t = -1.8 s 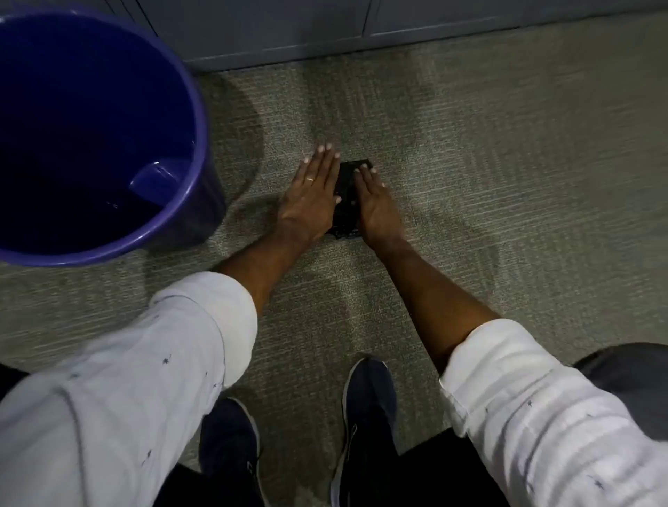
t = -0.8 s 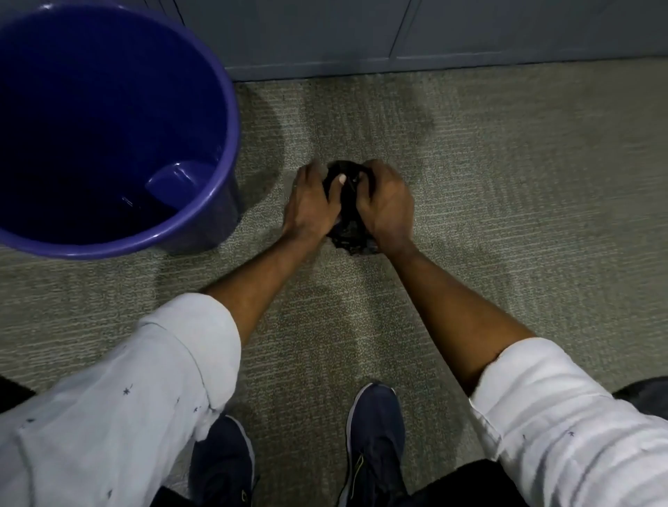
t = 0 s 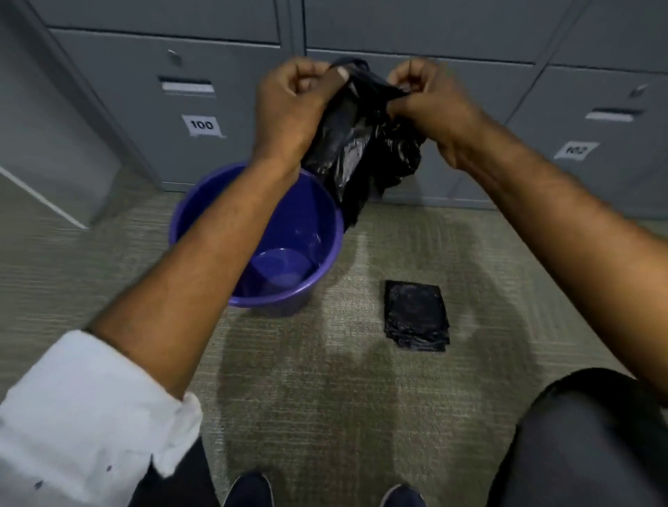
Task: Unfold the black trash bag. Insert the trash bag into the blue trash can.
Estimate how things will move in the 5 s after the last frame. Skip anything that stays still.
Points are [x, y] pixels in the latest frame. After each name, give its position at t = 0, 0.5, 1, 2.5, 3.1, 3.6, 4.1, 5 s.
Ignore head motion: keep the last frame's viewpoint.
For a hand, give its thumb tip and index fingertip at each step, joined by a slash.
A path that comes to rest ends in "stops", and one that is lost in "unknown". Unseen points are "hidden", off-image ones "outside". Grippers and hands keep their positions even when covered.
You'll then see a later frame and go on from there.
black trash bag: [360, 141] [246, 141] [211, 155] [283, 257] [276, 255] [253, 237] [242, 220] [254, 211]
left hand: [341, 75]/[336, 78] [85, 46]/[102, 61] [65, 163]/[75, 146] [248, 327]/[185, 233] [243, 299]/[168, 223] [199, 300]/[157, 227] [197, 240]/[184, 200] [194, 246]/[175, 216]
right hand: [392, 116]/[390, 95] [375, 89]/[353, 70] [321, 19]/outside [367, 205]/[377, 180] [323, 319]/[320, 306] [324, 201]/[323, 187] [310, 189]/[305, 182] [271, 153]/[282, 170]

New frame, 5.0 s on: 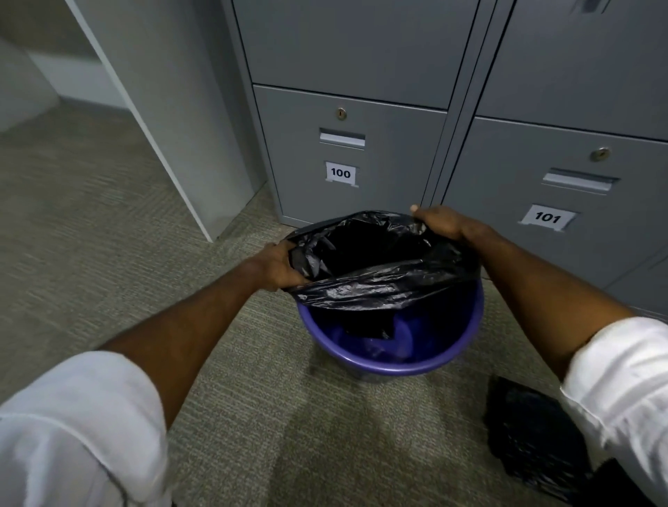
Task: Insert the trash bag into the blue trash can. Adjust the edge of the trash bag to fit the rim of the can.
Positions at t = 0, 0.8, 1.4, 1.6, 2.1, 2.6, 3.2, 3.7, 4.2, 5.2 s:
black trash bag: [378, 263] [383, 287] [394, 288] [403, 293] [390, 296] [379, 303] [381, 292] [388, 292] [391, 304] [391, 306]
left hand: [315, 286]/[301, 252] [328, 359]/[302, 263] [359, 370]/[356, 349] [356, 372]/[355, 362] [291, 359]/[326, 352] [297, 264]/[296, 257] [322, 226]/[315, 248] [324, 224]/[315, 243] [348, 220]/[334, 241] [322, 236]/[332, 245]
right hand: [410, 209]/[412, 227] [465, 321]/[451, 304] [483, 343]/[472, 341] [490, 352]/[468, 356] [496, 367]/[464, 362] [408, 262]/[393, 258] [386, 237]/[380, 212] [400, 213]/[401, 214] [422, 224]/[414, 229] [378, 340]/[383, 334]

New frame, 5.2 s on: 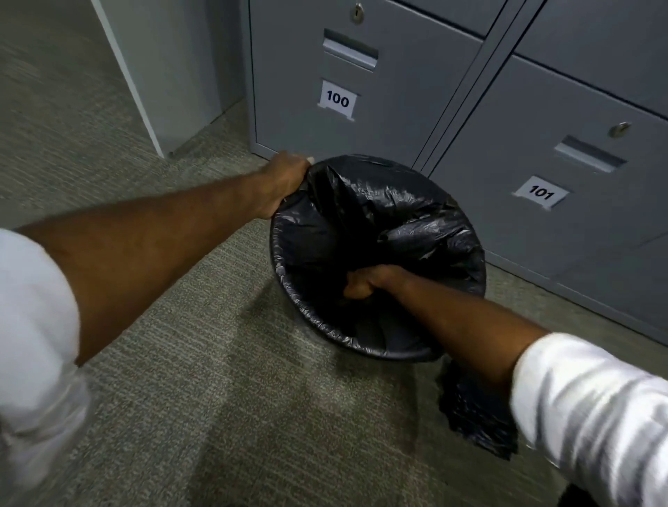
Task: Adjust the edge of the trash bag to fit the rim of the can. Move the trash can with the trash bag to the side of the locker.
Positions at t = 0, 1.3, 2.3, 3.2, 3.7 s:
black trash bag: [376, 257] [374, 244] [351, 202] [181, 74] [176, 66]
blue plastic trash can: [374, 261] [369, 249] [349, 225] [186, 98] [182, 86]
left hand: [313, 162]/[323, 177] [318, 196]/[311, 155] [240, 168]/[243, 177] [86, 52]/[94, 47] [143, 97]/[116, 56]
right hand: [354, 292]/[357, 288] [277, 308]/[300, 261] [456, 203]/[451, 202] [262, 89]/[261, 86] [235, 77]/[256, 51]

